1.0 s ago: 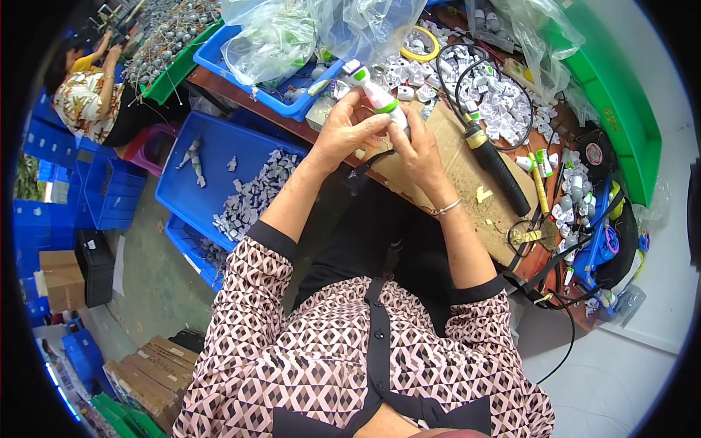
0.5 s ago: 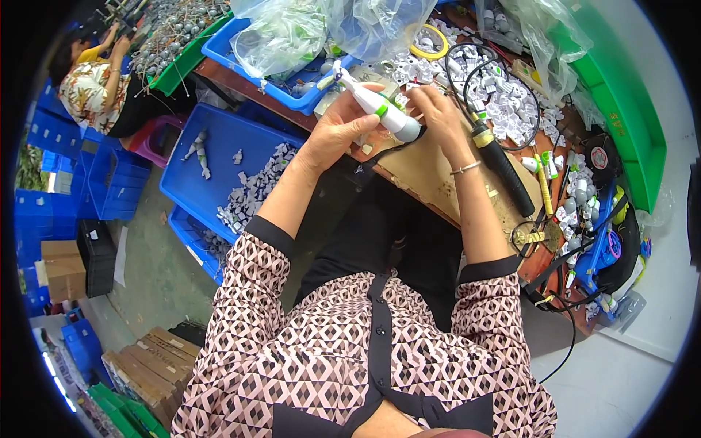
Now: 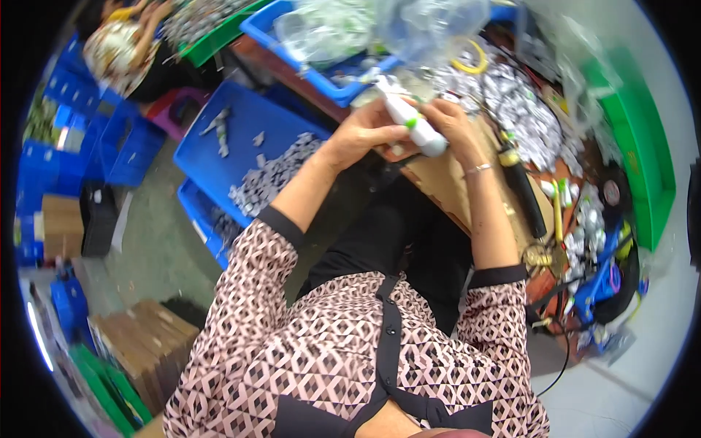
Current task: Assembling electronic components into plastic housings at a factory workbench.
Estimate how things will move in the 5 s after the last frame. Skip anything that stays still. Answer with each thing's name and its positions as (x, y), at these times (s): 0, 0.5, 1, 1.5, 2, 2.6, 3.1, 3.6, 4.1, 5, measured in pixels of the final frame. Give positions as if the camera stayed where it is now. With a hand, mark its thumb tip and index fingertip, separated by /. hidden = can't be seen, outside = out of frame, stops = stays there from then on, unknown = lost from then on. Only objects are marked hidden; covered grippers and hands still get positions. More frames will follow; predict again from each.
white and green plastic limb assembly: (411, 118) (283, 106) (245, 178) (229, 165) stops
large clear plastic bag: (433, 26) (433, 26) (433, 26) (433, 26) (433, 26) outside outside outside (471, 40) (471, 40)
grey ball-jointed plastic part: hidden hidden hidden hidden hidden hidden hidden hidden (424, 29) (453, 139)
left hand: (406, 129)/(415, 104) (282, 106)/(298, 91) (236, 172)/(244, 174) (225, 158)/(230, 159) (246, 164)/(250, 163) (255, 174)/(258, 172) (268, 181)/(272, 179) (276, 185)/(280, 183) (297, 174)/(303, 172) (454, 153)/(455, 127)
right hand: (424, 106)/(423, 117) (460, 120)/(448, 123) (455, 131)/(450, 136) (450, 126)/(446, 131) (417, 71)/(424, 81) (386, 54)/(401, 56) (431, 28)/(423, 24) (434, 29)/(438, 20) (427, 17)/(427, 16) (472, 136)/(462, 129)

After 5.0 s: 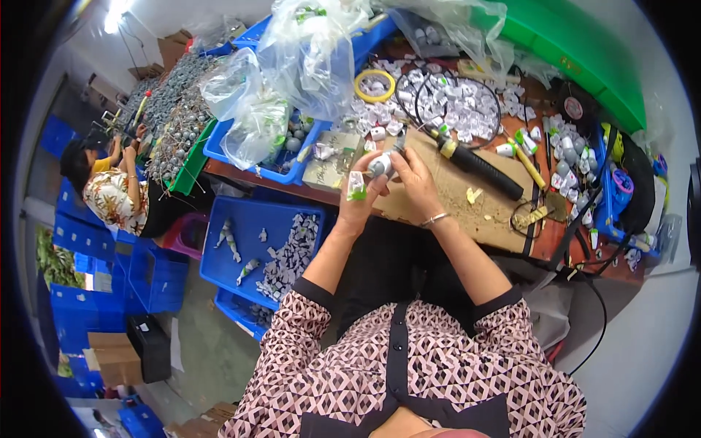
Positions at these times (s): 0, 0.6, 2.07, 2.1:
grey ball-jointed plastic part: (383, 164) (385, 199) (318, 155) (317, 155)
small white and green housing shell: (356, 186) (350, 202) (282, 139) (283, 140)
thin metal rod: hidden (413, 159) (352, 154) (352, 154)
left hand: (386, 176)/(379, 155) (376, 200)/(380, 186) (310, 149)/(309, 136) (309, 149)/(309, 136)
right hand: (397, 152)/(390, 151) (417, 140)/(408, 144) (358, 155)/(363, 157) (358, 155)/(363, 158)

